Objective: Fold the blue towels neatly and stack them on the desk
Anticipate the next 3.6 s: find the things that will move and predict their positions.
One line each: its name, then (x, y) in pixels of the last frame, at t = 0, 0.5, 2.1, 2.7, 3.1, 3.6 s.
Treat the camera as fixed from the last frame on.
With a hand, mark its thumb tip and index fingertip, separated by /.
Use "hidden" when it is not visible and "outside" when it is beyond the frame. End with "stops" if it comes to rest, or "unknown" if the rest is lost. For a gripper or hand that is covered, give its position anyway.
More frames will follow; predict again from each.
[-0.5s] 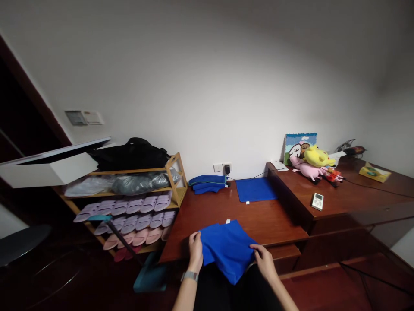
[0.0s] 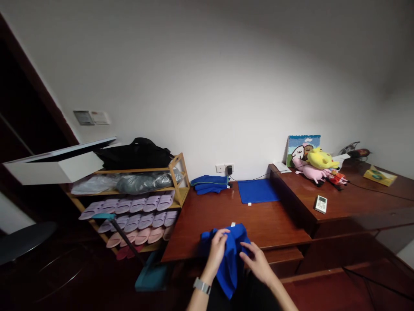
blue towel: (230, 255) (240, 266) (235, 261) (235, 247) (228, 249) (234, 256)
left hand: (226, 234)/(227, 232) (230, 234)/(233, 229) (174, 220)/(174, 217) (160, 225)/(157, 225) (150, 232)/(148, 230) (145, 239)/(144, 233)
right hand: (242, 253)/(240, 244) (256, 246)/(253, 254) (286, 240)/(281, 250) (298, 237)/(295, 235) (300, 241)/(298, 239) (309, 235)/(307, 227)

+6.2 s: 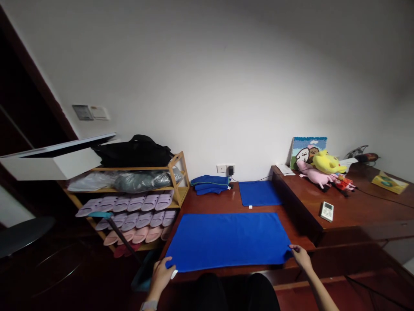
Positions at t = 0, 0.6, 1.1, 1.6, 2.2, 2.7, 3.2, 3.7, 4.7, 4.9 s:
left hand: (172, 264)/(171, 258) (189, 233)/(190, 227) (193, 224)/(192, 218) (194, 222)/(193, 215) (193, 223)/(191, 215) (193, 222)/(191, 215) stops
right hand: (291, 247)/(290, 246) (266, 229)/(268, 222) (264, 217)/(265, 212) (265, 216)/(267, 210) (265, 216)/(267, 210) (249, 214)/(250, 209) (238, 216)/(238, 210) (267, 214)/(268, 208) (222, 218)/(222, 210) (218, 219)/(220, 212)

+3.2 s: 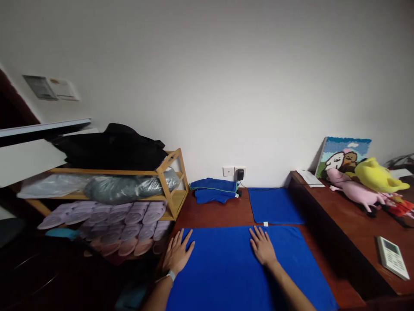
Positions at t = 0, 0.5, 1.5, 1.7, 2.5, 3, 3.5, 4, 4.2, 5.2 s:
right hand: (251, 240)/(250, 229) (288, 236)/(288, 226) (231, 242)/(230, 229) (225, 244)/(227, 231) unknown

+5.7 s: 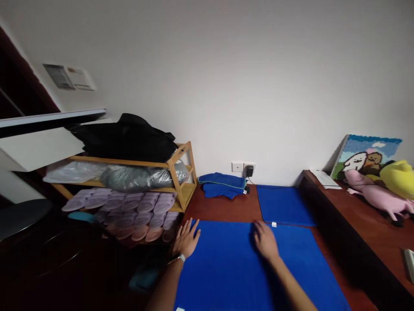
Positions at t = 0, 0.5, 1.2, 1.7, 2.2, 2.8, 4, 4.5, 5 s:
left hand: (198, 230)/(198, 219) (198, 230)/(197, 219) (197, 230)/(197, 219) (198, 230)/(197, 220) (197, 230)/(197, 219) (197, 233)/(199, 222) (202, 260)/(204, 244) stops
right hand: (257, 233)/(256, 223) (274, 237)/(274, 226) (296, 229)/(296, 221) (221, 236)/(224, 223) (300, 236)/(304, 227) (277, 238)/(279, 225) (314, 267)/(312, 252) (241, 278)/(240, 257) (300, 275)/(301, 258)

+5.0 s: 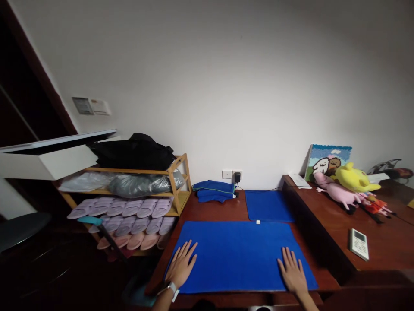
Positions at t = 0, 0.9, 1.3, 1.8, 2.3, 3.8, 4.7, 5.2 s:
left hand: (194, 255)/(197, 242) (195, 256)/(197, 243) (194, 256)/(197, 243) (194, 255)/(197, 242) (192, 248)/(194, 242) (192, 229)/(193, 221) stops
right hand: (278, 262)/(281, 250) (238, 251)/(241, 238) (218, 239)/(222, 229) (280, 234)/(283, 225) (283, 234)/(285, 226) (257, 231)/(260, 223) (256, 224)/(257, 217) (250, 233)/(253, 224)

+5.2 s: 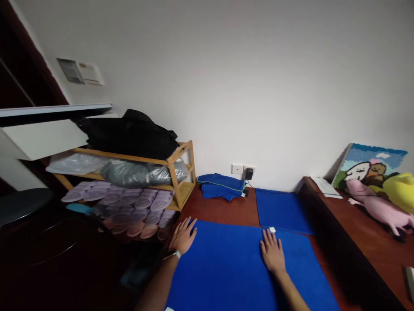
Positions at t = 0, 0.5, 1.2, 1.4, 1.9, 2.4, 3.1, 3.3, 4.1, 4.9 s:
right hand: (261, 242)/(264, 231) (304, 247)/(306, 238) (234, 241)/(234, 229) (268, 242)/(268, 231) (299, 238)/(299, 235) (224, 228)/(219, 220) (301, 237)/(291, 232) (324, 241)/(313, 237) (244, 245)/(246, 231) (280, 244)/(281, 236)

